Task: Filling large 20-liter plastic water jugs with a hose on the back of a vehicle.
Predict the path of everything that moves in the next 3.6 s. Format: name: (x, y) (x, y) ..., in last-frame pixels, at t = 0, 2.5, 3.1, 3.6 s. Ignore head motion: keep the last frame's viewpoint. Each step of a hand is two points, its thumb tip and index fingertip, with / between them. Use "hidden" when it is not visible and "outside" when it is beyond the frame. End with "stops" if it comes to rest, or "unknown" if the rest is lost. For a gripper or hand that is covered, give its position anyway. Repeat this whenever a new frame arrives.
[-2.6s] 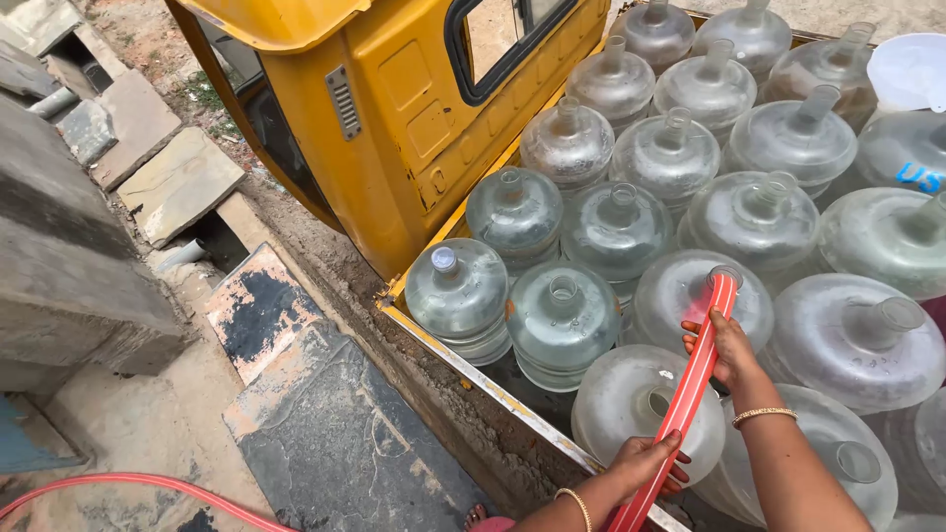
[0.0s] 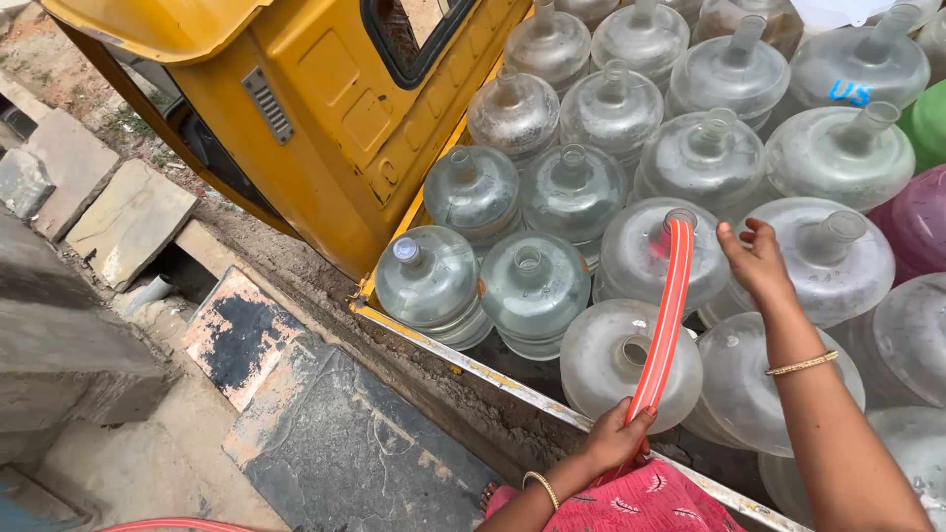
red hose with white stripes: (664, 340) (657, 347) (674, 398) (676, 403)
left hand: (654, 413)/(652, 418) (657, 421)/(649, 420) (667, 422)/(670, 453) (687, 383)/(692, 398)
right hand: (733, 220)/(756, 218) (652, 269)/(655, 280) (683, 298)/(682, 309) (674, 321)/(675, 329)

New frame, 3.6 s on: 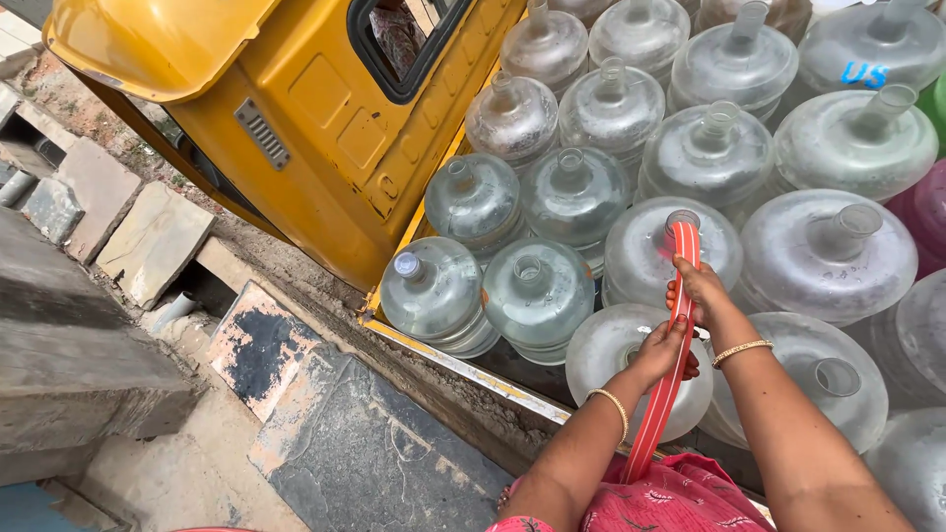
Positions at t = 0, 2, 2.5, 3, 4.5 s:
red hose with white stripes: (678, 337) (719, 324) (710, 321) (703, 315) (697, 324)
left hand: (686, 314)/(696, 330) (713, 297)/(724, 321) (717, 295)/(724, 318) (706, 295)/(714, 319) (701, 324)/(706, 354)

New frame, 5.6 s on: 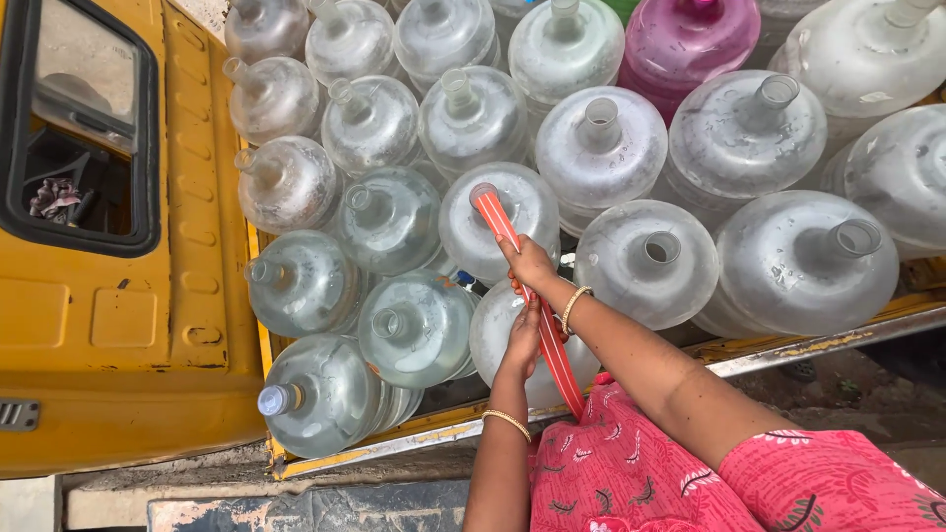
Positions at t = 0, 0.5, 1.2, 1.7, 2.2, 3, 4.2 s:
red hose with white stripes: (535, 296) (537, 300) (543, 298) (539, 302) (543, 302) (558, 291) (556, 148)
left hand: (533, 294)/(553, 309) (537, 296)/(555, 308) (544, 295)/(561, 312) (541, 296)/(558, 314) (545, 298)/(562, 315) (580, 364)/(579, 369) (567, 167)/(579, 193)
right hand: (497, 235)/(508, 250) (499, 238)/(509, 251) (506, 240)/(516, 258) (504, 239)/(513, 260) (508, 243)/(516, 263) (528, 218)/(525, 245) (509, 66)/(512, 94)

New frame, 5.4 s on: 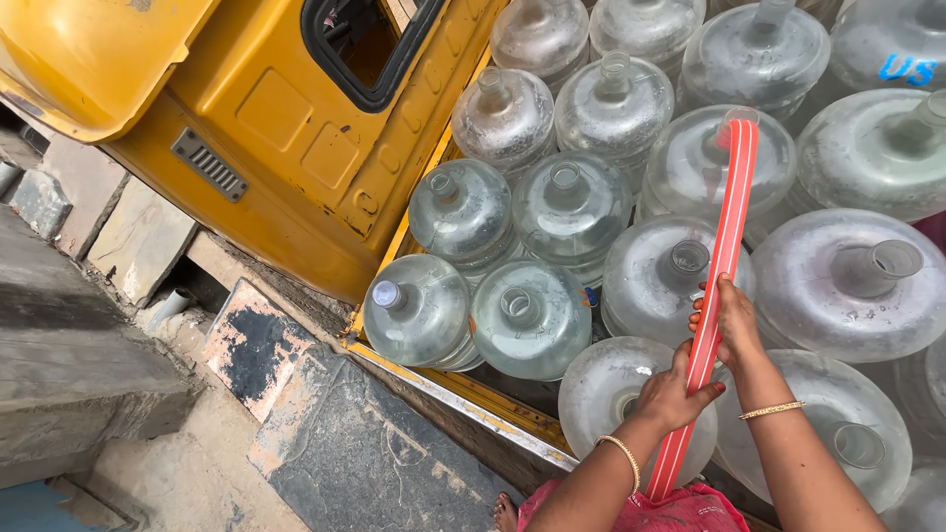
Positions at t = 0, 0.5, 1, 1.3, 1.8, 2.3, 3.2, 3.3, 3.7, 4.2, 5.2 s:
red hose with white stripes: (715, 303) (719, 260) (733, 246) (728, 252) (732, 247) stops
left hand: (722, 388)/(686, 341) (737, 320)/(683, 275) (745, 278)/(717, 236) (745, 271)/(718, 231) (744, 271)/(718, 233) (743, 271)/(715, 233) (754, 267)/(718, 226) (755, 267)/(719, 227) (756, 265)/(723, 225) (752, 260)/(725, 221) (750, 264)/(717, 226)
right hand: (727, 271)/(702, 286) (713, 193)/(761, 151) (726, 195)/(771, 133) (729, 190)/(767, 127) (729, 188)/(764, 130) (723, 185)/(765, 129) (724, 183)/(764, 128) (724, 183)/(764, 128) (727, 181)/(770, 127) (728, 180)/(772, 129) (723, 181)/(766, 134)

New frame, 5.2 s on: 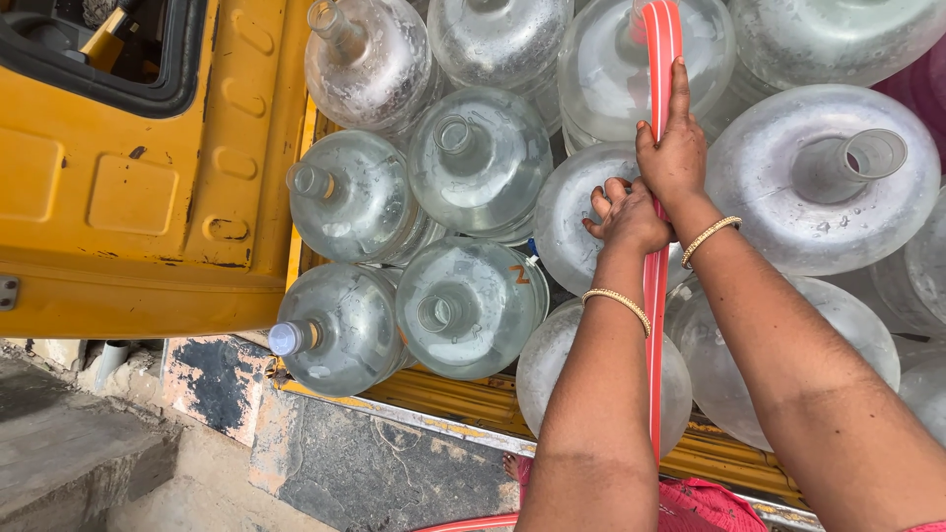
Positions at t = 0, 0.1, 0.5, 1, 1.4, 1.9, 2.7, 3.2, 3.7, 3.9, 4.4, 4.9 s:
red hose with white stripes: (658, 214) (657, 216) (656, 215) (657, 213) (663, 217) (660, 209) (651, 204) (654, 207) (655, 200) (657, 193) (660, 177) (653, 185)
left hand: (691, 234)/(647, 183) (691, 235)/(648, 184) (689, 238)/(647, 183) (677, 242)/(641, 170) (695, 226)/(649, 185) (684, 152)/(649, 150) (674, 148)/(649, 142) (676, 147)/(652, 143) (677, 144)/(650, 150) (682, 140)/(653, 146) (680, 122)/(654, 128) (676, 122)/(648, 128)
right hand: (644, 129)/(687, 59) (643, 129)/(686, 60) (640, 131)/(685, 60) (636, 146)/(686, 78) (687, 230)/(659, 221) (583, 205)/(672, 167) (599, 203)/(666, 167) (599, 206)/(667, 170) (598, 205)/(667, 170) (600, 201)/(668, 166) (600, 188)/(668, 151) (595, 189)/(665, 149)

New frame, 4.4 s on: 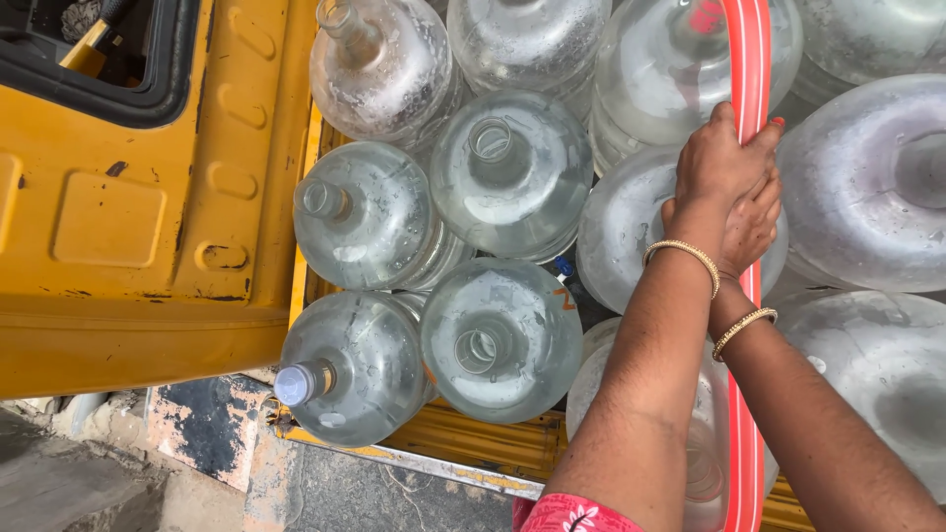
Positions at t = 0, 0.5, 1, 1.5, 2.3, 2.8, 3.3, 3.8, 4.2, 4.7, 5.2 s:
red hose with white stripes: (748, 192) (741, 202) (741, 197) (739, 201) (738, 210) (736, 212) (739, 208) (738, 209) (737, 209) (738, 205) (731, 214)
right hand: (674, 205)/(761, 162) (668, 206)/(757, 160) (668, 208)/(749, 165) (662, 209)/(748, 166) (672, 201)/(749, 168) (666, 203)/(746, 171) (678, 198)/(746, 171) (675, 200)/(747, 174) (669, 204)/(743, 177) (658, 212)/(737, 174) (656, 208)/(737, 170)

